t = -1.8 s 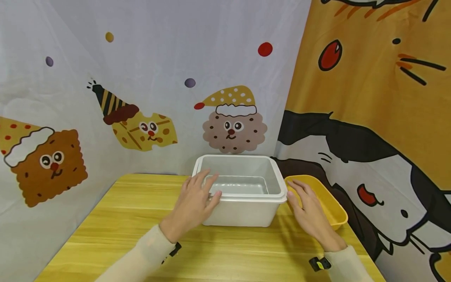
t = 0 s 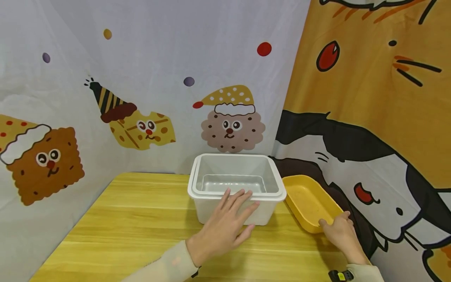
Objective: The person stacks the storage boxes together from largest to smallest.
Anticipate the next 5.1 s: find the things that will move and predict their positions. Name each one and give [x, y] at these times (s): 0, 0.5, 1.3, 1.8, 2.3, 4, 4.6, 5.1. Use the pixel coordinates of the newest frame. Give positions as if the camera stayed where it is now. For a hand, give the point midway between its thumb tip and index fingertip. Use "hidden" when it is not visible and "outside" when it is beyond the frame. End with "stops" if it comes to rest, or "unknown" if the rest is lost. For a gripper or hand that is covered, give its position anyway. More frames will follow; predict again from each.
shallow yellow plastic box: [312, 203] [313, 209] [311, 223] [311, 229] [312, 230] [321, 227] [334, 215] [335, 201]
left hand: [258, 214] [258, 219] [263, 230] [274, 228] [283, 227] [293, 229] [304, 220] [305, 205]
right hand: [339, 219] [345, 223] [345, 223] [344, 224] [349, 228] unknown

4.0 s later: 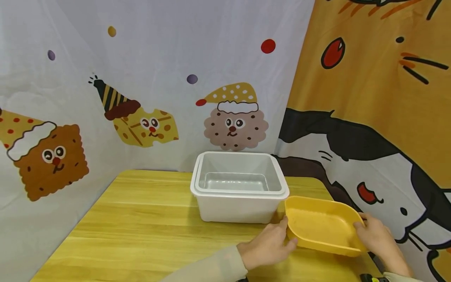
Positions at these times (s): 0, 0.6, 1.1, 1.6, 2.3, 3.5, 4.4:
shallow yellow plastic box: [324, 226] [337, 215] [338, 200] [324, 187] [299, 174] [264, 166] [246, 164]
left hand: [295, 227] [307, 219] [308, 204] [295, 189] [274, 172] [234, 159] [216, 160]

